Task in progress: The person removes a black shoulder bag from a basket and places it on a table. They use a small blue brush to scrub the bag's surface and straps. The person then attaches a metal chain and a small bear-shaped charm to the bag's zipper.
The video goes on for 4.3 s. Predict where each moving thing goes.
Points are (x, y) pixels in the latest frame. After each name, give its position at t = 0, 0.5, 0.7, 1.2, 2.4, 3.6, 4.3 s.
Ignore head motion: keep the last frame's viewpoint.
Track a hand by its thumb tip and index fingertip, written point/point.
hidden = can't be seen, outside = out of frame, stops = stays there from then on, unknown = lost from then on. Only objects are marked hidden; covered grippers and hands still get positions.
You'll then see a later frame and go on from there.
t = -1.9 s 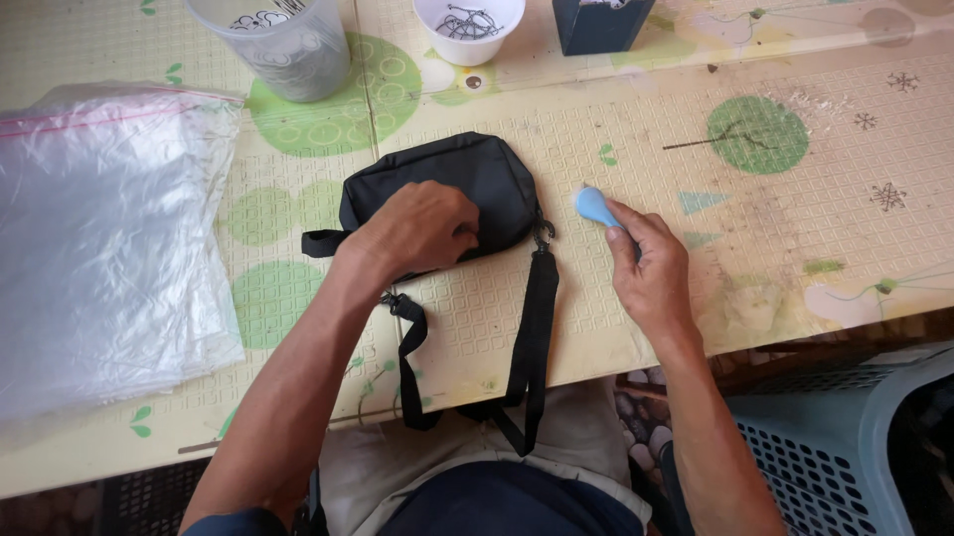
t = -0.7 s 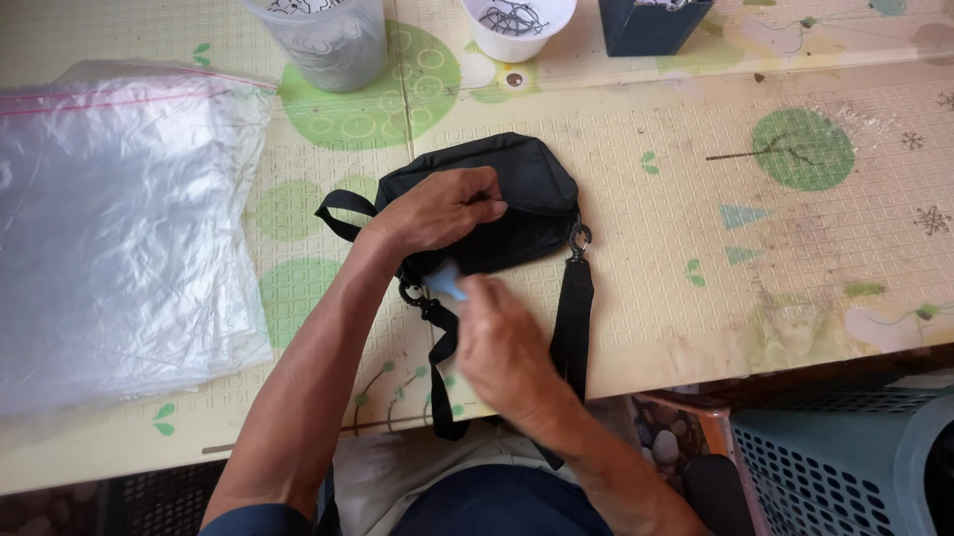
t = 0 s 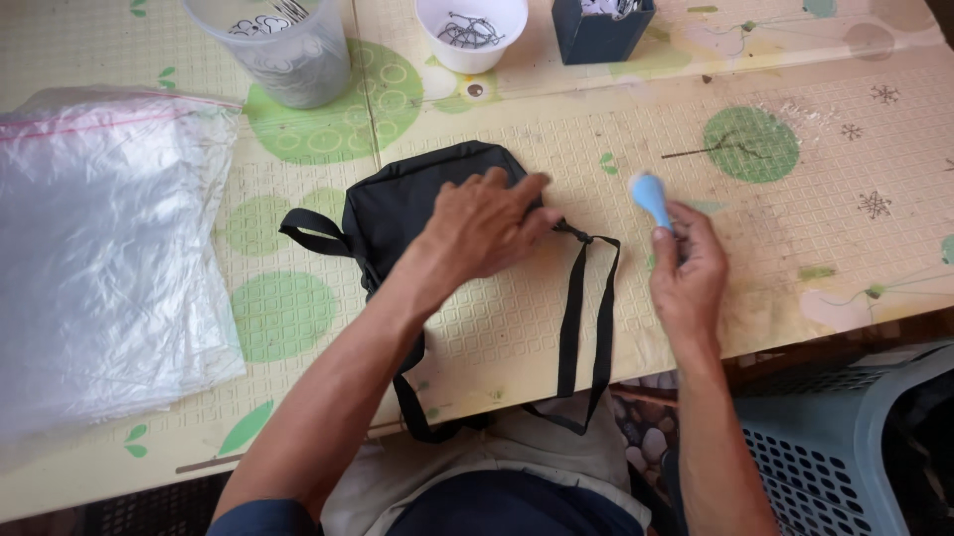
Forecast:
black shoulder bag: (432, 208) (512, 159) (558, 144) (460, 230) stops
small blue brush: (660, 220) (666, 220) (673, 215) (627, 209) (480, 273) (578, 200) (507, 178)
left hand: (552, 213)/(542, 186) (586, 225)/(587, 191) (456, 210)/(458, 165) (394, 269)/(354, 229) (425, 295)/(373, 244) stops
right hand: (660, 233)/(664, 203) (668, 227)/(668, 208) (675, 230)/(676, 212) (631, 221)/(619, 192) (483, 269)/(464, 275) (580, 219)/(574, 207) (512, 191)/(495, 183)

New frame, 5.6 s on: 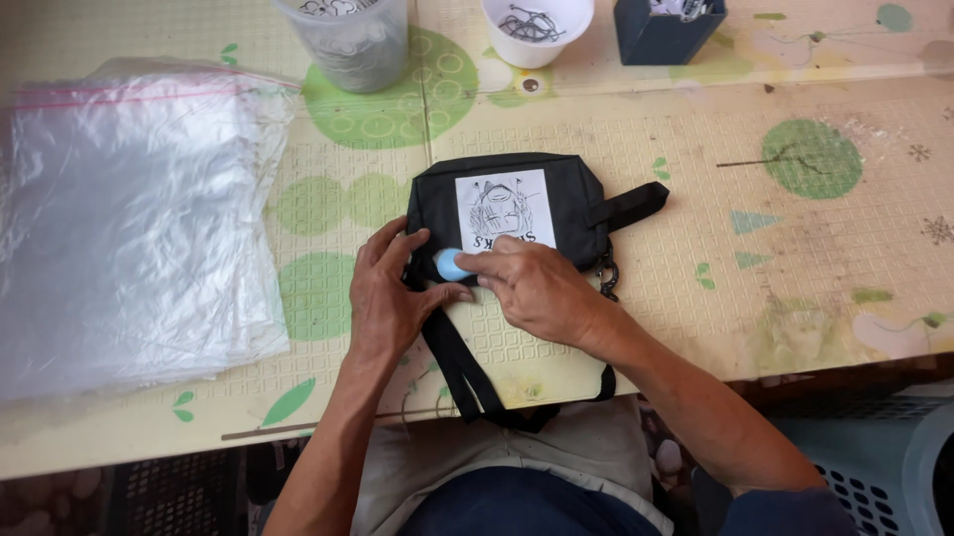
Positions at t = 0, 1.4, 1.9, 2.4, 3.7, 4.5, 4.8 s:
small blue brush: (474, 268) (509, 143) (659, 247) (641, 217) (658, 203) (577, 158) (684, 218)
left hand: (470, 293)/(424, 233) (453, 271)/(424, 243) (455, 275)/(425, 240) (459, 267)/(427, 236) (572, 147)/(539, 148) (538, 163)/(525, 154) (557, 159)/(552, 159)
right hand: (481, 279)/(455, 263) (511, 144)/(495, 141) (676, 250)/(644, 252) (650, 230)/(629, 208) (656, 205)/(643, 180) (583, 167)/(561, 149) (693, 223)/(664, 210)

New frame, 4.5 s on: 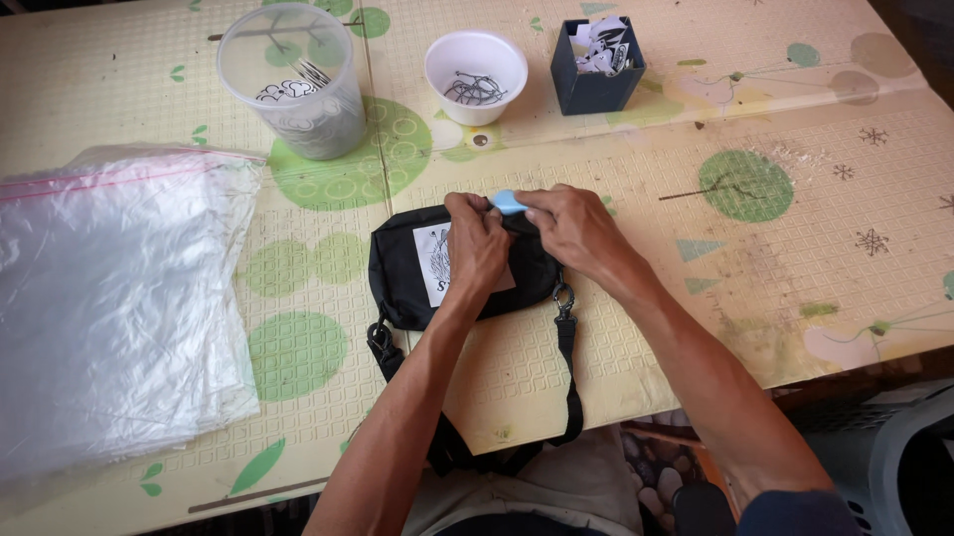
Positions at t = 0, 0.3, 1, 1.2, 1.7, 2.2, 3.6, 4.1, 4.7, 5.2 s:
small blue brush: (526, 205) (624, 255) (509, 323) (488, 338) (428, 380) (556, 358) (468, 321) (558, 308) (588, 402) (650, 283)
left hand: (492, 212)/(480, 205) (507, 208)/(505, 208) (533, 215)/(513, 198) (518, 213)/(516, 203) (511, 239)/(507, 203) (434, 285)/(432, 294) (434, 276)/(441, 280) (445, 302)/(434, 299) (445, 297)/(435, 296) (462, 301)/(457, 298)
right hand: (532, 213)/(511, 198) (631, 260)/(607, 248) (525, 340)/(505, 310) (422, 395)/(417, 381) (436, 396)/(416, 359) (559, 378)/(554, 337) (481, 360)/(469, 305) (566, 332)/(563, 290) (600, 416)/(572, 391) (614, 288)/(626, 280)

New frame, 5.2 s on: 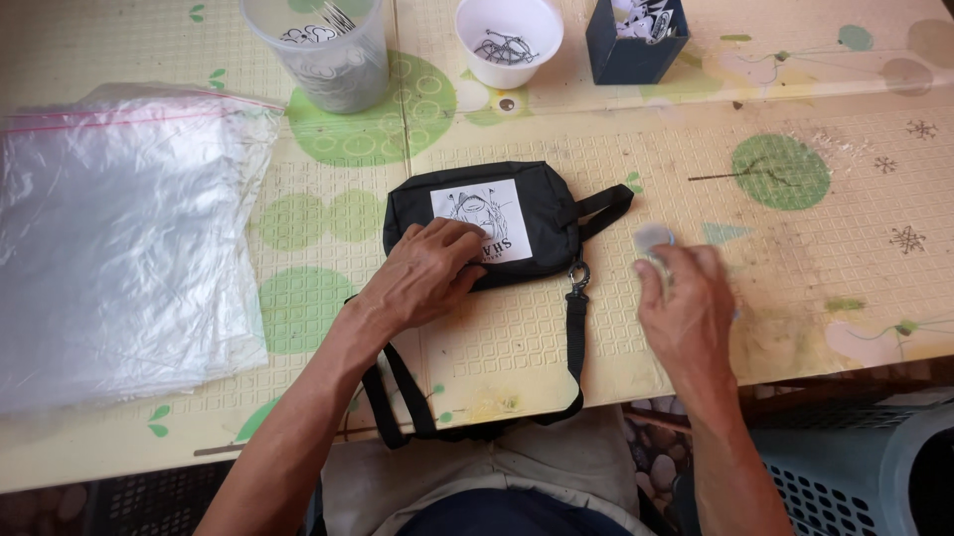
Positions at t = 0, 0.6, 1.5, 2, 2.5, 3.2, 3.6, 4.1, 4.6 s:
small blue brush: (674, 265) (689, 278) stops
left hand: (480, 269)/(475, 265) (474, 245)/(465, 242) (471, 244)/(462, 250) (466, 232)/(457, 245) (451, 196)/(461, 233) (448, 193)/(461, 225) stops
right hand: (637, 266)/(650, 259) (534, 268)/(539, 274) (420, 298)/(425, 286) (395, 278)/(407, 278) (395, 276)/(390, 275) stops

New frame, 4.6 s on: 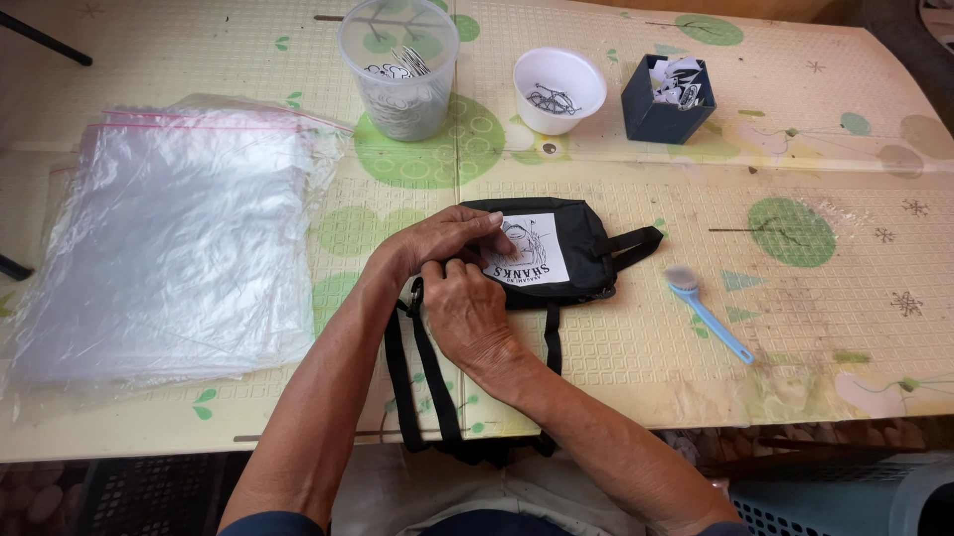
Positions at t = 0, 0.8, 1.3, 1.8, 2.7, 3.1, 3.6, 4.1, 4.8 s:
left hand: (504, 217)/(509, 246) (511, 228)/(505, 262) (516, 246)/(506, 263) (511, 250)/(508, 261) (518, 254)/(517, 256) (517, 253)/(518, 256) (524, 306)/(519, 284) (565, 312)/(533, 277) (558, 271)/(546, 249)
right hand: (441, 291)/(436, 280) (456, 298)/(446, 287) (487, 298)/(485, 296) (603, 246)/(608, 237) (607, 249)/(611, 236) (621, 249)/(618, 232) (548, 296)/(571, 263) (594, 267)/(593, 253) (582, 276)/(586, 250)

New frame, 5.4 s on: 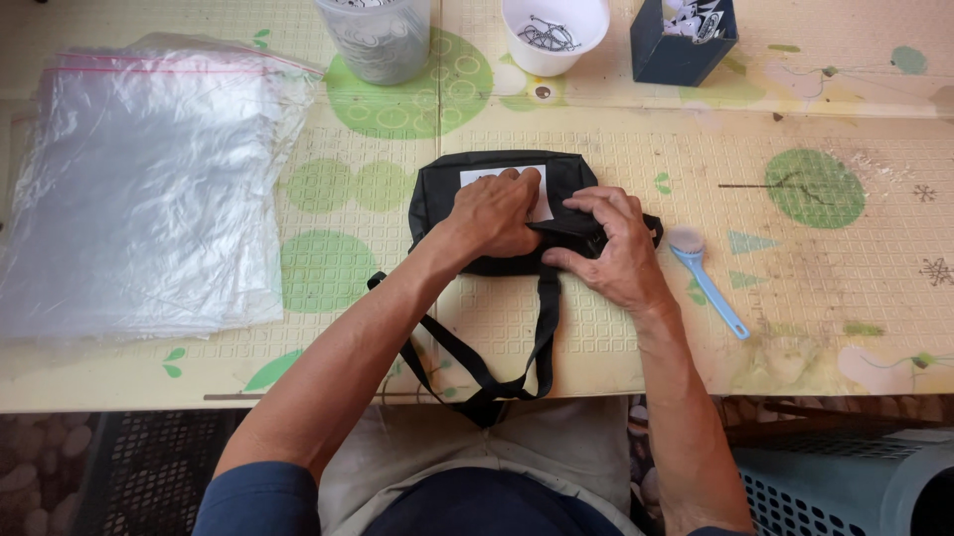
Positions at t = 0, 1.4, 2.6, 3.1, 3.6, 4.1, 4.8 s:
left hand: (539, 230)/(526, 207) (543, 229)/(528, 211) (545, 225)/(526, 206) (554, 241)/(528, 210) (544, 244)/(538, 236) (561, 241)/(535, 231) (544, 258)/(540, 228)
right hand: (541, 256)/(564, 204) (546, 254)/(570, 205) (541, 246)/(571, 199) (578, 229)/(576, 194) (589, 216)/(601, 189) (568, 251)/(599, 198) (565, 262)/(591, 237)

